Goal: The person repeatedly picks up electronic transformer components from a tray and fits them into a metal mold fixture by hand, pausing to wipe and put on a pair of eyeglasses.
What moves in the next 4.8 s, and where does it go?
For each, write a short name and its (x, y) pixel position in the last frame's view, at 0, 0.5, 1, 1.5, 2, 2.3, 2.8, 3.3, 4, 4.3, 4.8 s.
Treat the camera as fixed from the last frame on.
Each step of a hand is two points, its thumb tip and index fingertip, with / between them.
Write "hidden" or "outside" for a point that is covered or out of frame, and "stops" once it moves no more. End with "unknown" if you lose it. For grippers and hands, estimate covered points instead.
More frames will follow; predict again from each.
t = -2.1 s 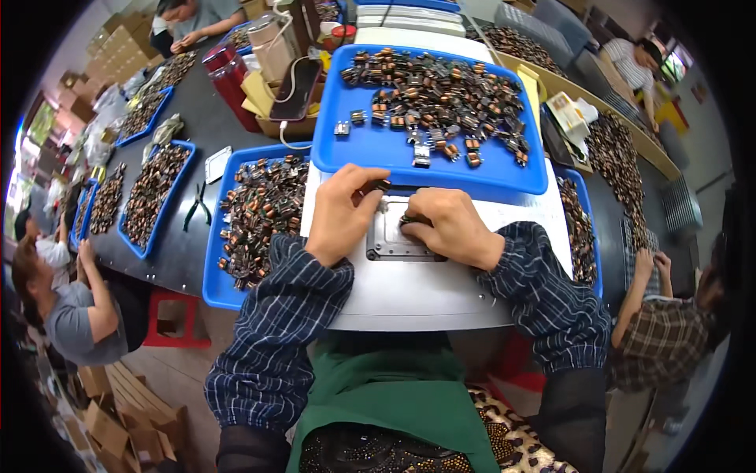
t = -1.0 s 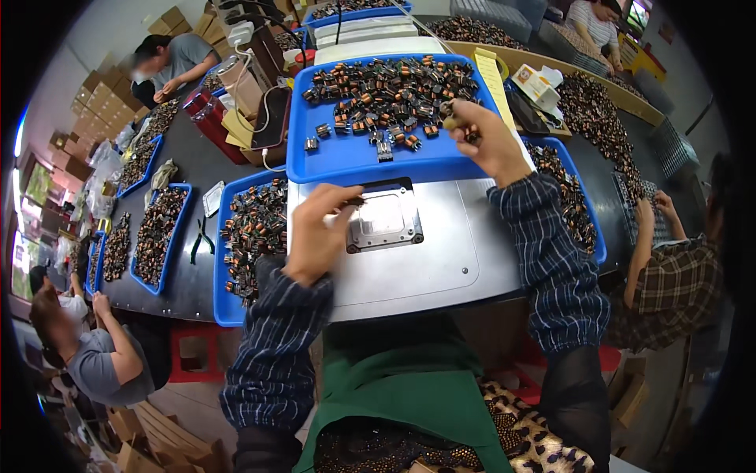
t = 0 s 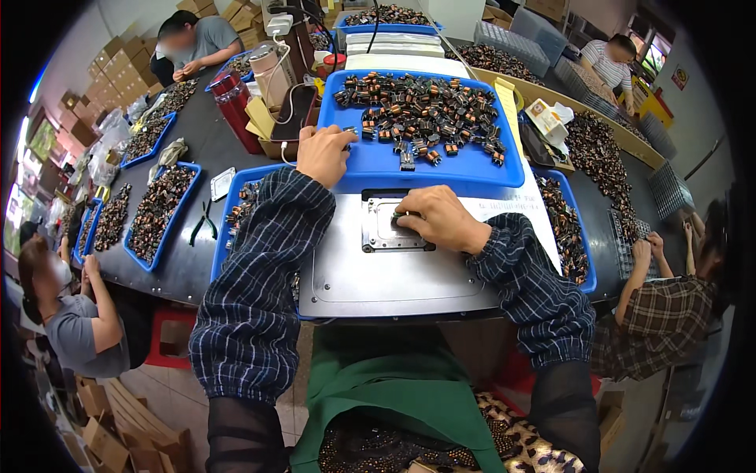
small copper-wound transformer: (351, 134) (375, 181) (399, 219) (380, 212) hidden hidden hidden hidden hidden hidden hidden
small copper-wound transformer: (349, 136) (349, 136) (349, 136) (349, 136) (349, 136) (349, 139) (350, 145) (384, 196) (404, 225) (330, 194) hidden
small copper-wound transformer: (399, 220) (437, 157) hidden hidden hidden hidden hidden hidden hidden hidden hidden
small copper-wound transformer: hidden hidden hidden (403, 195) (406, 217) (402, 218) (400, 218) (406, 206) hidden hidden hidden
left hand: (345, 154)/(351, 140) (376, 189)/(379, 170) (396, 218)/(401, 208) (382, 214)/(390, 203) (313, 166)/(314, 152) (364, 147)/(371, 126) (363, 144)/(356, 131) (378, 200)/(380, 187) (395, 219)/(399, 214) (336, 201)/(336, 187) (368, 156)/(368, 142)
right hand: (402, 220)/(402, 214) (444, 153)/(434, 154) (427, 164)/(441, 160) (409, 200)/(411, 192) (412, 218)/(416, 207) (404, 220)/(407, 212) (402, 219)/(405, 210) (407, 211)/(407, 203) (472, 143)/(471, 138) (409, 161)/(418, 150) (449, 145)/(445, 137)

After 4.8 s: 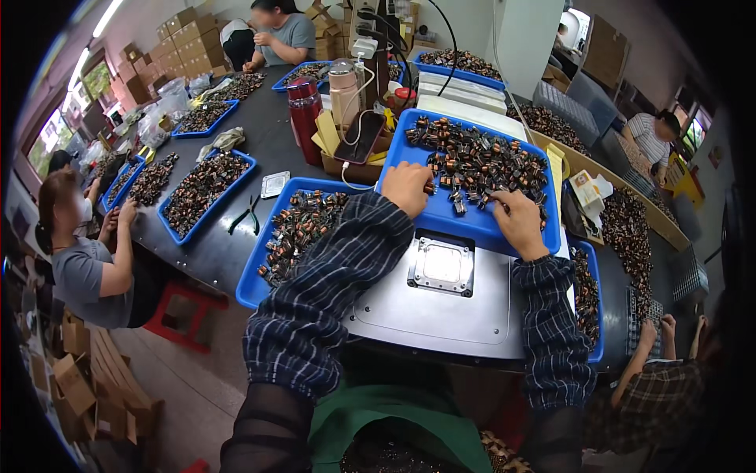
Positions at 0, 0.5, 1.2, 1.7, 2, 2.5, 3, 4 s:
small copper-wound transformer: (429, 188) (440, 192) (422, 212) (435, 240) (444, 260) (445, 264) (349, 223) hidden
small copper-wound transformer: (501, 203) (458, 237) (444, 260) (468, 232) hidden hidden hidden hidden
small copper-wound transformer: hidden (492, 210) (492, 210) (493, 209) (494, 208) (484, 208) (444, 259) hidden
left hand: (423, 195)/(426, 182) (440, 203)/(440, 189) (425, 221)/(427, 205) (426, 245)/(434, 230) (436, 260)/(445, 252) (437, 260)/(446, 256) (346, 226)/(348, 213) (462, 200)/(462, 192)
right hand: (499, 201)/(497, 193) (463, 244)/(460, 226) (451, 260)/(445, 250) (473, 235)/(467, 219) (494, 209)/(499, 201) (484, 216)/(481, 202) (445, 260)/(441, 249) (509, 205)/(512, 201)

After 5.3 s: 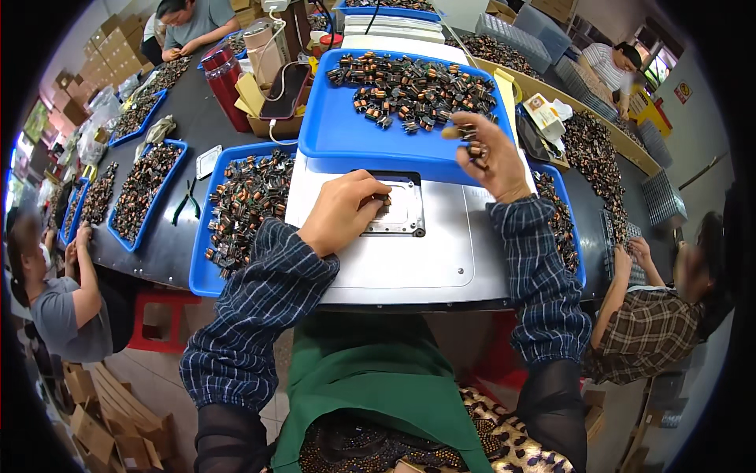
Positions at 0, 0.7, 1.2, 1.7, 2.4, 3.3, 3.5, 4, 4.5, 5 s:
small copper-wound transformer: (384, 201) (387, 207) (274, 165) hidden hidden hidden hidden hidden hidden hidden
small copper-wound transformer: hidden hidden hidden (372, 126) (345, 143) (391, 204) (387, 205) (264, 179) hidden hidden
small copper-wound transformer: hidden (433, 134) (431, 133) (399, 188) (389, 200) hidden hidden hidden hidden hidden
small copper-wound transformer: hidden hidden hidden (484, 142) (484, 142) (484, 142) (483, 138) (455, 136) (388, 201) (386, 202)
left hand: (379, 202)/(385, 189) (386, 203)/(391, 196) (272, 164)/(271, 150) (365, 131)/(367, 120) (363, 142)/(365, 124) (390, 200)/(395, 191) (384, 201)/(390, 192) (266, 182)/(265, 167) (365, 133)/(366, 117) (385, 133)/(380, 121)
right hand: (480, 116)/(455, 118) (450, 136)/(443, 128) (424, 140)/(433, 131) (406, 191)/(397, 179) (390, 202)/(385, 193) (539, 152)/(542, 144) (481, 137)/(485, 131) (446, 147)/(445, 132) (395, 201)/(390, 191) (390, 202)/(385, 194)

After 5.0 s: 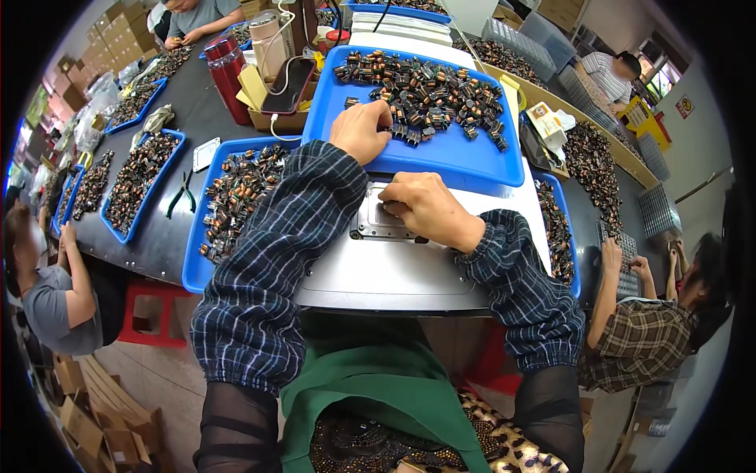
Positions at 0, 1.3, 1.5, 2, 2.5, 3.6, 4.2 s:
small copper-wound transformer: (384, 127) (392, 206) (392, 212) (258, 195) hidden hidden hidden
small copper-wound transformer: (351, 103) (351, 103) (351, 103) (351, 103) (351, 109) (370, 159) (365, 177)
small copper-wound transformer: hidden (454, 127) (429, 150) (400, 190) (386, 206) (410, 137) (391, 203)
left hand: (388, 135)/(384, 122) (387, 206)/(392, 197) (389, 207)/(395, 197) (259, 197)/(257, 184) (351, 107)/(354, 92) (368, 154)/(371, 140) (366, 160)/(358, 146)
right hand: (391, 206)/(387, 198) (462, 119)/(456, 117) (437, 140)/(434, 137) (399, 193)/(401, 184) (386, 209)/(382, 198) (416, 147)/(415, 140) (394, 207)/(394, 197)

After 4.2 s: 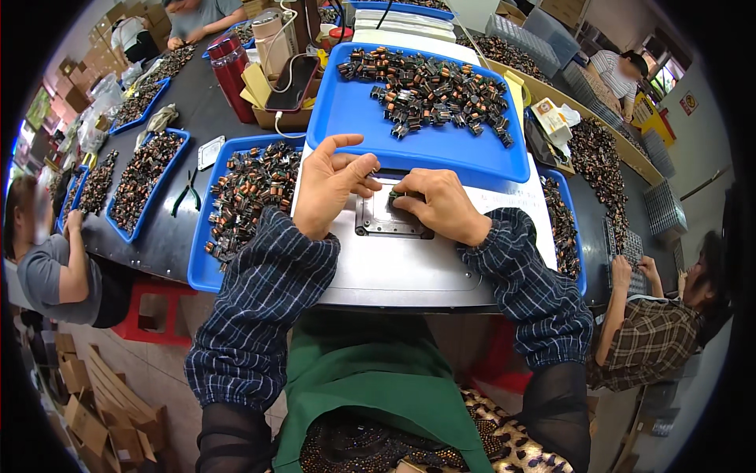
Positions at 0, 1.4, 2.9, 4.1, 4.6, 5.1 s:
small copper-wound transformer: (371, 173) (397, 205) hidden hidden hidden hidden
small copper-wound transformer: hidden hidden (366, 123) (397, 204) stops
small copper-wound transformer: hidden (425, 120) (398, 201) hidden hidden hidden
small copper-wound transformer: hidden hidden hidden (428, 116) (420, 174) (414, 177)
left hand: (372, 156)/(363, 142) (388, 202)/(400, 196) (364, 127)/(365, 103) (395, 205)/(400, 197) stops
right hand: (400, 203)/(400, 193) (423, 128)/(436, 118) (403, 201)/(396, 191) (422, 123)/(427, 118) (420, 179)/(416, 167) (416, 181)/(412, 172)

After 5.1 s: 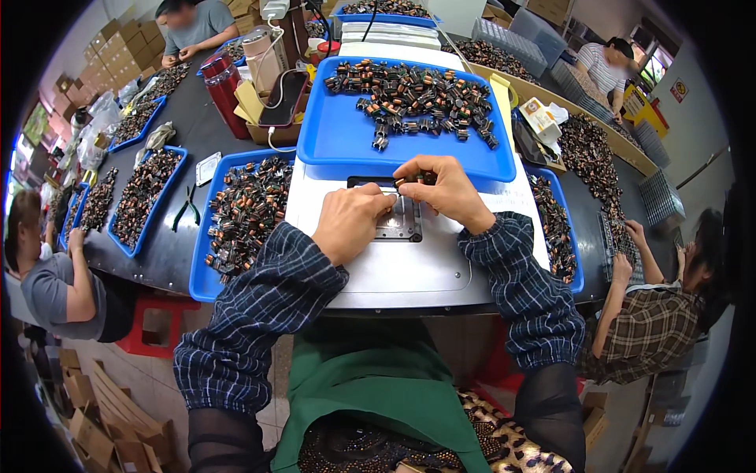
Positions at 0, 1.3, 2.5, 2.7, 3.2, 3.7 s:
small copper-wound transformer: (385, 212) (347, 166) (333, 169) (331, 169) (332, 167) (327, 163)
left hand: (382, 208)/(392, 199) (343, 170)/(348, 154) (325, 176)/(331, 146) (315, 174)/(330, 147) (314, 169)/(330, 147) (316, 173)/(320, 157)
right hand: (403, 186)/(400, 178) (541, 181)/(544, 178) (428, 153)/(423, 143) stops

